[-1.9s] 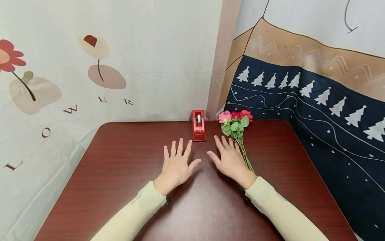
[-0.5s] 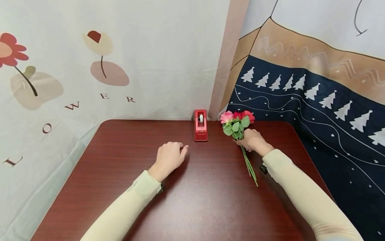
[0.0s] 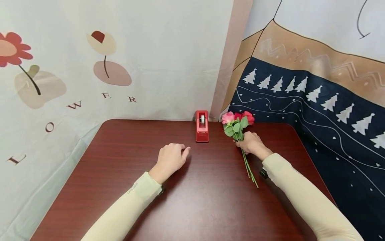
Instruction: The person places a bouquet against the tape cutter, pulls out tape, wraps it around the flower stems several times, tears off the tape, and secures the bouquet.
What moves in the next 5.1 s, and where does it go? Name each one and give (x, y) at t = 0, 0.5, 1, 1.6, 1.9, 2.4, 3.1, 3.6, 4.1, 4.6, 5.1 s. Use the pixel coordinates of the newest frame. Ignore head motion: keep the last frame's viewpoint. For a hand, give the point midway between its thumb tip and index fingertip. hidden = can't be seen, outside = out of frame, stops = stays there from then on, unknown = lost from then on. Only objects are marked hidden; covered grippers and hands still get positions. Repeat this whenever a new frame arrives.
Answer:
bouquet of red and pink roses: (239, 130) (239, 129) (235, 115) (184, 138) (176, 140) (173, 142) (186, 154) stops
strip of clear tape: hidden hidden hidden hidden hidden hidden hidden hidden (203, 123) (202, 127) (204, 132)
left hand: (182, 150) (181, 150) (182, 150) (192, 155) (191, 149) (189, 145) (193, 135) stops
right hand: (235, 145) (235, 144) (233, 134) (197, 151) (192, 153) (193, 154) (202, 130) (199, 132) (200, 127) (198, 132) (200, 141)

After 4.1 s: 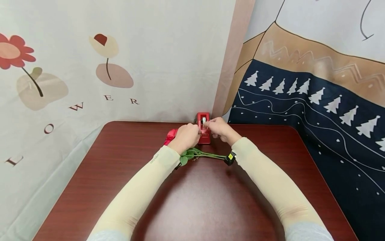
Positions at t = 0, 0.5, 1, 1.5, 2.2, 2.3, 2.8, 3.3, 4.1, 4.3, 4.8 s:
bouquet of red and pink roses: (188, 155) (188, 155) (188, 155) (188, 155) (188, 155) (188, 155) (180, 145) stops
strip of clear tape: (205, 125) (203, 129) (205, 134) (205, 142) (206, 147) stops
left hand: (194, 137) (194, 136) (195, 136) (195, 136) (192, 138) (193, 142) (196, 157) stops
right hand: (201, 129) (200, 134) (201, 143) (201, 153) (202, 160) (203, 159) (201, 159) (202, 159) (202, 159) (203, 160) (202, 155)

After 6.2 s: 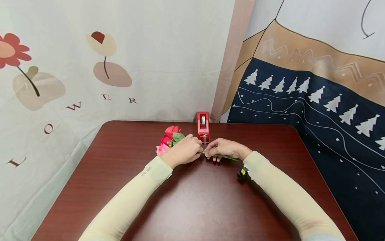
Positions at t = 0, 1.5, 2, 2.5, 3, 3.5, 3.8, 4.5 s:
bouquet of red and pink roses: (177, 141) (174, 146) (173, 145) (172, 145) (172, 143) (171, 145) (171, 145) (172, 153)

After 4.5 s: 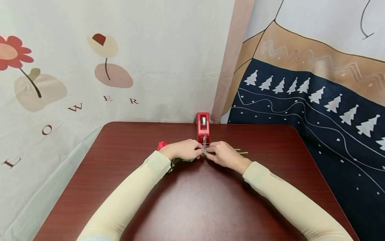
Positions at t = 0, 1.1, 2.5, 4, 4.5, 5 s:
bouquet of red and pink roses: (172, 154) (174, 144) (173, 141) (177, 138) stops
left hand: (196, 155) (197, 152) (198, 149) (194, 144) stops
right hand: (199, 154) (204, 152) (203, 148) stops

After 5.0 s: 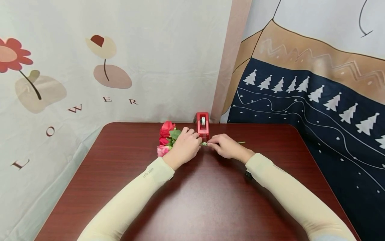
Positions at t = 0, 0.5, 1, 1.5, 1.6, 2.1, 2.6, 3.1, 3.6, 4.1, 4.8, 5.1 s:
left hand: (195, 145) (199, 145) (198, 145) (195, 145) (195, 145) (194, 143) (194, 142) (195, 142) (198, 143) (198, 142) (197, 147) (197, 153)

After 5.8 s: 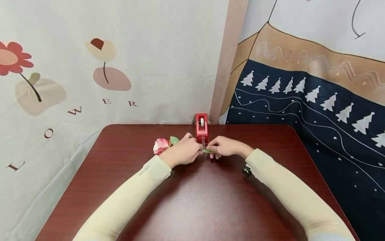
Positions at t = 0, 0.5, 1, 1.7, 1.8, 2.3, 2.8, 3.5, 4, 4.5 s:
right hand: (202, 152) (202, 152) (201, 152) (201, 149) (200, 149) (201, 146) stops

